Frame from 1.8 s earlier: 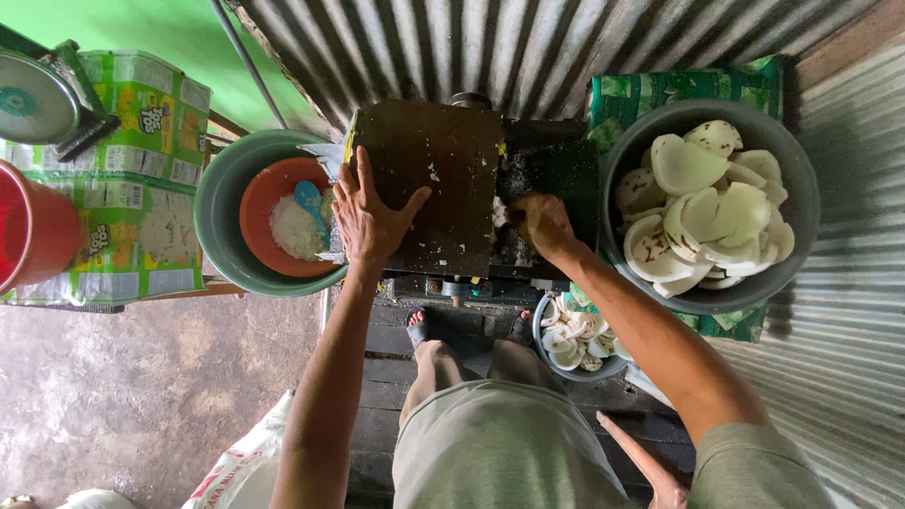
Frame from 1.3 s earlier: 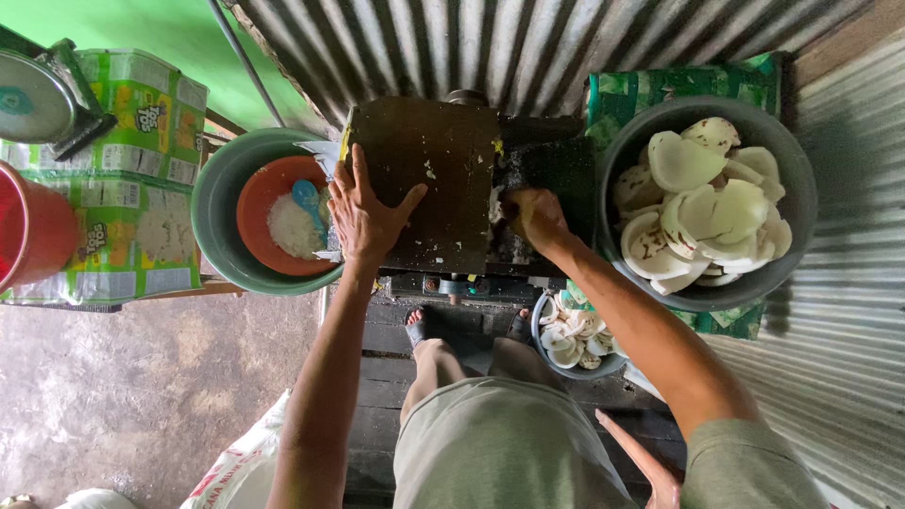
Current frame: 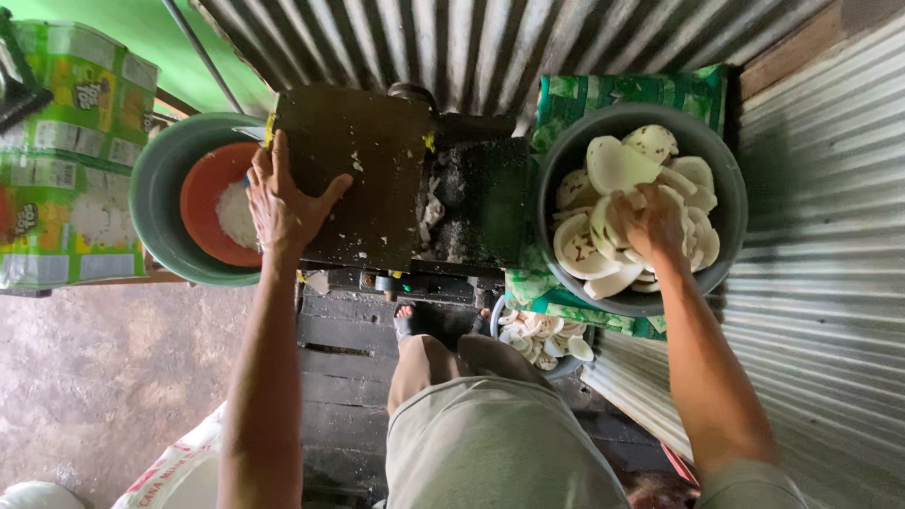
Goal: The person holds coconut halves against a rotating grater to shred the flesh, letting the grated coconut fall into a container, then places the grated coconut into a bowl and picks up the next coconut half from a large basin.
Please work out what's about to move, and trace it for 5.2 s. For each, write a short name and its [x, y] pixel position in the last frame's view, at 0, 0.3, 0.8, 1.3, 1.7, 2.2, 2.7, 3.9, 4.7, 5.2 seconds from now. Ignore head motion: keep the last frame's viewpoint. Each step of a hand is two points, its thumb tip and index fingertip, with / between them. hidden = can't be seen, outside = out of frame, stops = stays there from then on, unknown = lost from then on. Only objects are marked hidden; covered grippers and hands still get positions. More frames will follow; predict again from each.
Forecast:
rounded white coconut piece: [625, 215] [647, 230] [552, 231] [471, 224] [513, 178] [494, 189] [482, 183] [493, 181] [479, 224] [477, 216]
large brown-speckled coconut piece: [617, 216] [638, 218] [544, 188] [436, 169] [312, 154] [331, 176] [330, 182] stops
left hand: [349, 183]/[276, 130] [356, 182]/[283, 133] [409, 191]/[364, 135] [410, 152]/[441, 149] [285, 142]/[298, 117] [331, 179]/[327, 173] [330, 186]/[326, 180] [325, 188]/[321, 181] stops
right hand: [610, 201]/[638, 185] [637, 215]/[656, 201] [578, 246]/[590, 206] [501, 223]/[488, 188] [520, 191]/[531, 153] [500, 202]/[513, 165] [480, 195]/[497, 168] [494, 191]/[497, 162] [480, 234]/[494, 206] [473, 228]/[494, 203]

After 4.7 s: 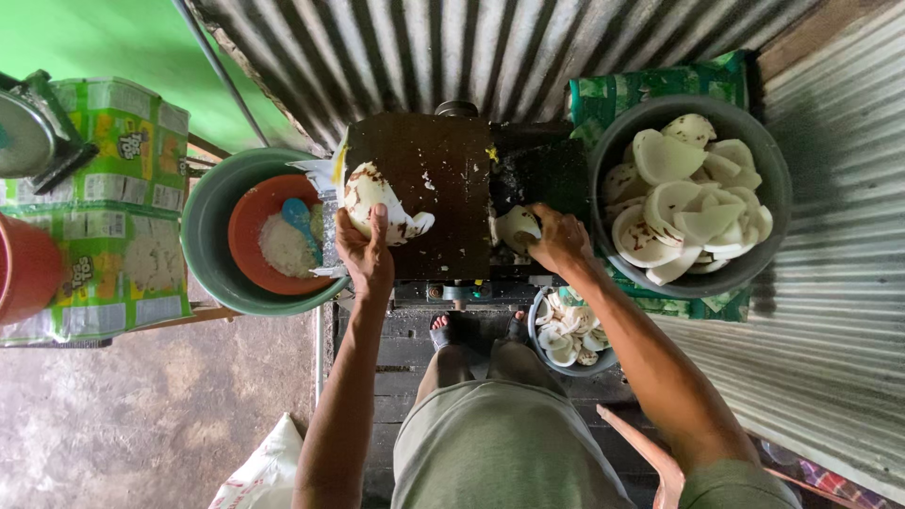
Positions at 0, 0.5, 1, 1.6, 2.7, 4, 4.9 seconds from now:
rounded white coconut piece: [518, 228] [512, 221] [507, 218] [502, 218] [503, 209] [528, 216] [505, 227]
right hand: [520, 237]/[530, 209] [511, 232]/[527, 206] [507, 230]/[520, 203] [504, 230]/[519, 204] [507, 218]/[509, 192] [536, 226]/[533, 198] [514, 234]/[514, 210]

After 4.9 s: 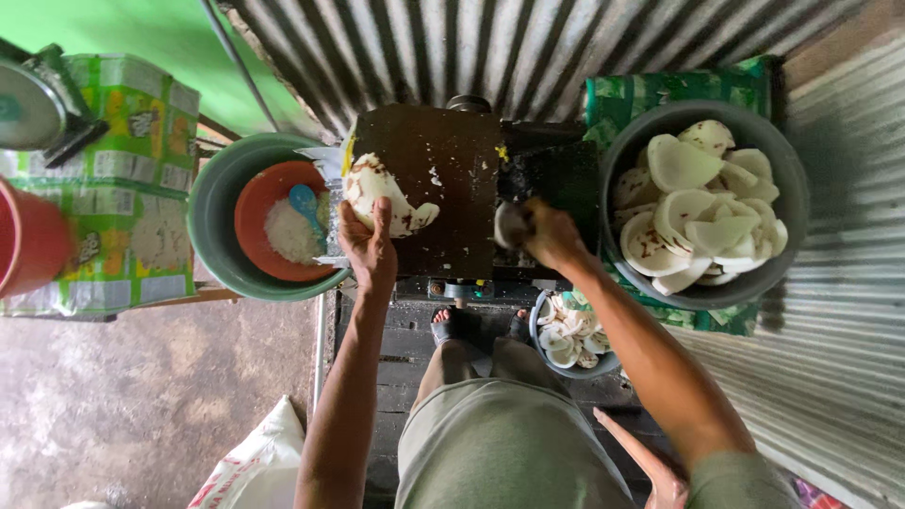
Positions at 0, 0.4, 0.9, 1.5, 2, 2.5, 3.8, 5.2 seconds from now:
right hand: [520, 232]/[521, 209] [516, 219]/[519, 200] [516, 214]/[518, 205] [524, 228]/[518, 215] [524, 225]/[514, 212] [523, 218]/[513, 210] stops

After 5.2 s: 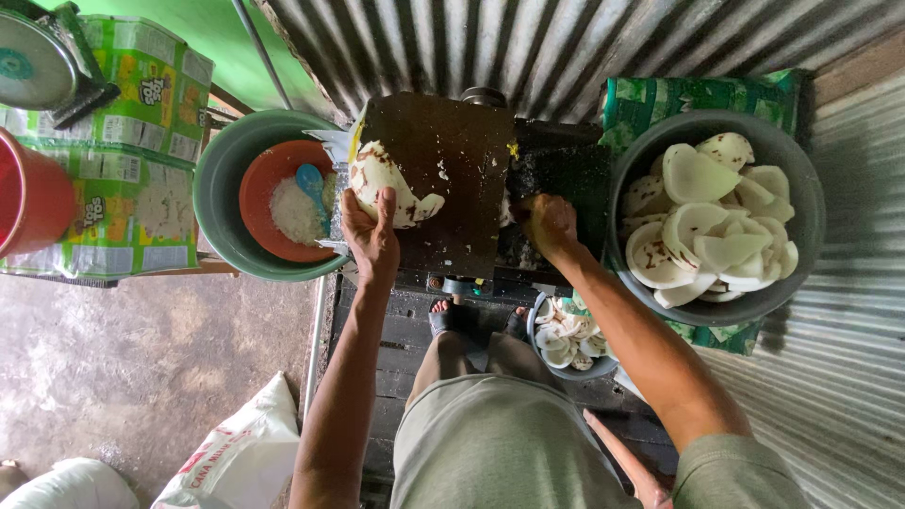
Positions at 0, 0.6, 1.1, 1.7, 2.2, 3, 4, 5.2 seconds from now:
large brown-speckled coconut piece: [386, 187] [384, 182] [498, 179] [533, 212] [524, 210] [515, 211] stops
left hand: [386, 191]/[377, 186] [380, 183]/[371, 167] [488, 197]/[487, 177] [417, 194]/[366, 152] [423, 195]/[360, 145] [416, 201]/[353, 151] stops
right hand: [522, 214]/[513, 206] [529, 212]/[512, 206] [522, 210]/[523, 192] [549, 214]/[556, 179] [538, 210]/[531, 187] [530, 213]/[518, 190] [517, 202]/[518, 179] [524, 217]/[517, 195]

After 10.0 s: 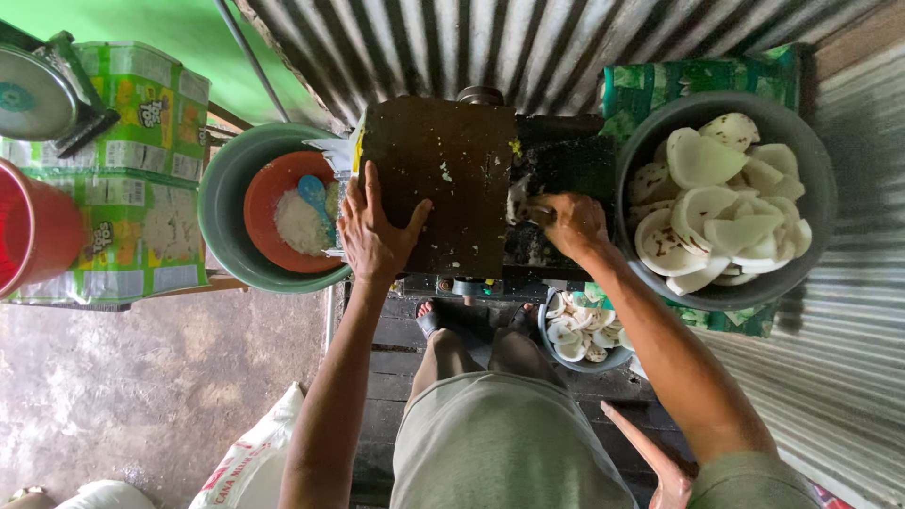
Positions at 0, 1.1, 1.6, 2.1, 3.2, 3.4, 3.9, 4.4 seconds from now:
right hand: [533, 210]/[525, 203] [528, 222]/[526, 205] [520, 217]/[517, 207] [526, 203]/[536, 188] [524, 210]/[528, 199] stops

